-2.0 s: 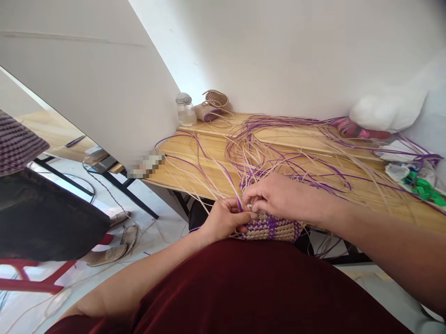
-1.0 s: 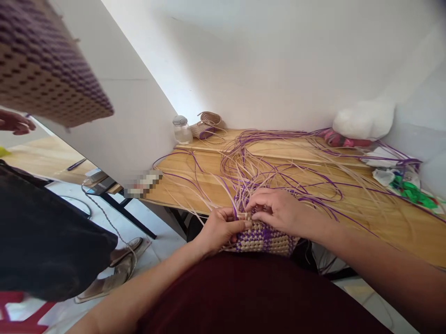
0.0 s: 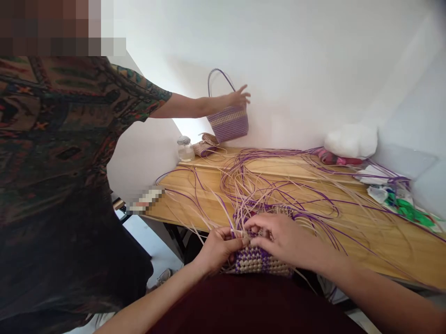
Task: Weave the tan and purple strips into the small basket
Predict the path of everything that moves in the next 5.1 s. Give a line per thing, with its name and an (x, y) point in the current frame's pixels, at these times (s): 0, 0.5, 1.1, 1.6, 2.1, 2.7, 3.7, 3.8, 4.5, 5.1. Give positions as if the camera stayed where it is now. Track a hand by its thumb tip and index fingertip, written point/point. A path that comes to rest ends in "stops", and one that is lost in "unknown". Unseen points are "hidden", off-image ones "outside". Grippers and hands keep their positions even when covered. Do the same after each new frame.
partly woven tan and purple basket: (265, 252) (269, 250) (264, 252) (263, 252) (265, 246) (263, 241) (263, 250) (264, 248) stops
tan weaving strip: hidden hidden hidden (218, 232) (211, 199) (241, 157) (239, 230) stops
right hand: (254, 237)/(245, 231) (242, 232)/(234, 232) (231, 229)/(237, 229) (226, 242)/(228, 246) (205, 210)/(193, 197) (224, 101)/(211, 91) (229, 238)/(233, 240) (224, 240)/(230, 242) (242, 234)/(244, 237) (239, 228)/(244, 234)

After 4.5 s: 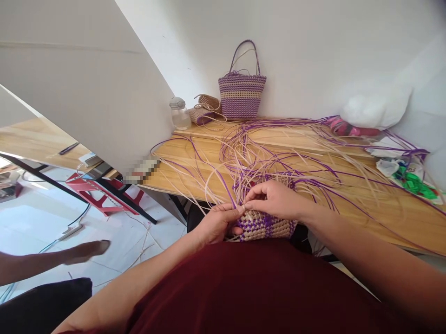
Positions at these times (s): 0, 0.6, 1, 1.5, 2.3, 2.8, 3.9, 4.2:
partly woven tan and purple basket: (267, 217) (268, 217) (267, 217) (271, 208) (276, 208) (274, 204) (276, 206) (272, 209)
tan weaving strip: (240, 206) (242, 204) (244, 204) (243, 207) (245, 208) (248, 213) (255, 223) (259, 210)
left hand: (247, 209)/(245, 213) (248, 210)/(245, 212) (247, 215)/(245, 212) (246, 221)/(248, 214) (250, 214)/(248, 216) (251, 216)/(247, 213) (255, 217)/(247, 221) (252, 212)/(249, 216)
right hand: (246, 206)/(247, 209) (243, 200)/(247, 206) (248, 201)/(251, 203) (251, 214)/(247, 211) (251, 215)/(248, 210) (255, 218)/(254, 220) (259, 230)/(272, 244) (259, 209)/(267, 223)

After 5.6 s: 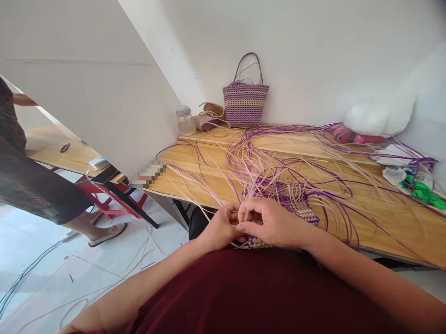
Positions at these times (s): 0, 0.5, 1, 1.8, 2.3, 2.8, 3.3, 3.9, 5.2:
partly woven tan and purple basket: (279, 213) (280, 221) (282, 228) (282, 220) (278, 227) (277, 223) (286, 224) (278, 228) (284, 210)
tan weaving strip: (242, 219) (291, 172) (256, 193) (251, 212) (254, 206) (258, 203) hidden hidden (276, 242)
left hand: (256, 231)/(247, 215) (255, 220)/(246, 218) (260, 210)/(247, 212) (254, 227)/(245, 220) (253, 225)/(244, 219) (253, 222)/(244, 227) (258, 223)/(247, 226) (256, 225)/(245, 231) (263, 218)/(256, 219)
right hand: (242, 224)/(245, 226) (318, 163)/(328, 170) (268, 182)/(265, 185) (259, 219)/(259, 219) (262, 203)/(253, 200) (278, 193)/(271, 197) unknown

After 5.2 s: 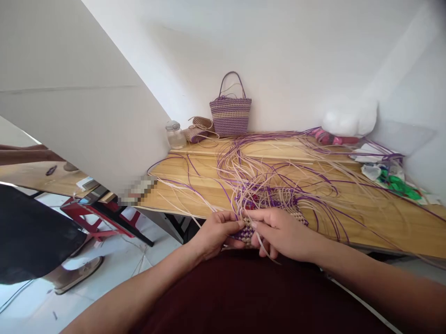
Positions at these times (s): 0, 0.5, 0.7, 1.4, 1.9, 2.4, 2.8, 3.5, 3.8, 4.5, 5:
partly woven tan and purple basket: (269, 213) (268, 214) (264, 228) (265, 228) (266, 229) (264, 223) (266, 218) (267, 219) (265, 218) (263, 226) (266, 225)
tan weaving strip: (263, 247) (246, 249) (245, 245) (249, 252) (251, 257) (251, 257) (252, 253) (253, 252) (250, 251) (272, 228) (250, 173)
left hand: (249, 223)/(244, 226) (248, 224)/(239, 228) (247, 224)/(238, 227) (247, 224)/(238, 226) (245, 227)/(235, 226) (244, 227)/(235, 220) (245, 223)/(240, 225) (244, 226)/(240, 228) (246, 228)/(244, 230) (240, 225)/(236, 227) (245, 228)/(237, 230)
right hand: (251, 222)/(239, 217) (242, 237)/(229, 224) (246, 216)/(238, 219) (251, 219)/(253, 227) (239, 205)/(239, 211) (246, 218)/(248, 224) (244, 221)/(253, 230) (248, 229)/(257, 235) (252, 241)/(242, 232) (237, 220)/(241, 224) (265, 161)/(266, 175)

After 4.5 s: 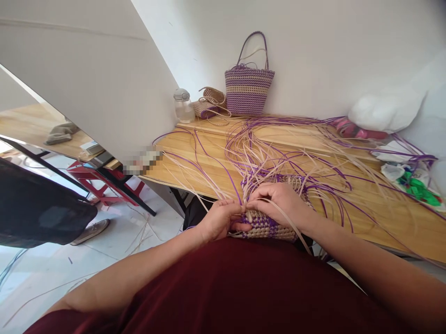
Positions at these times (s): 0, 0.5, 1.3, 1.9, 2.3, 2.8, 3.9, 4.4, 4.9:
tan weaving strip: (284, 215) (265, 156) (248, 193) (253, 196) (250, 190) (252, 184) (221, 195) (251, 89) (212, 177)
left hand: (250, 208)/(245, 210) (256, 211)/(246, 212) (255, 211)/(244, 210) (258, 211)/(247, 209) (256, 210)/(245, 208) (257, 209)/(245, 207) (254, 206)/(248, 199) (256, 208)/(245, 207) (256, 209)/(250, 200)
right hand: (247, 203)/(250, 207) (286, 144)/(282, 160) (252, 200)/(249, 196) (259, 203)/(249, 201) (255, 195)/(247, 200) (258, 198)/(253, 202) (225, 203)/(228, 205) outside (246, 201)/(239, 206)

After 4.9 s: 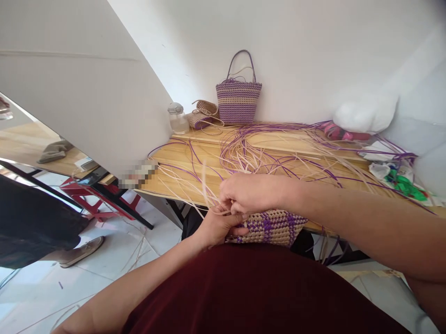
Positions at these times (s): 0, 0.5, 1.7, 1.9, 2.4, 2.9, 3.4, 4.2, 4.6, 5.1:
partly woven tan and purple basket: (268, 225) (269, 224) (273, 208) (272, 206) (272, 207) (268, 220) (269, 221) (271, 220) (272, 220) (268, 224)
tan weaving strip: (206, 187) (229, 193) (247, 219) (242, 216) (243, 221) (238, 199) (247, 183) (258, 184) (263, 185) (240, 200)
left hand: (251, 217)/(246, 208) (247, 216)/(243, 210) (246, 210)/(239, 215) (245, 207)/(238, 214) (249, 213)/(243, 218) (244, 208)/(241, 214) (246, 213)/(239, 219) unknown
right hand: (240, 209)/(235, 215) (229, 211)/(227, 214) (254, 231)/(260, 237) (251, 227)/(251, 233) (244, 227)/(251, 237) (241, 198)/(243, 204) (246, 163)/(253, 170) (228, 219)/(226, 223) (273, 171)/(280, 182) (239, 200)/(230, 196)

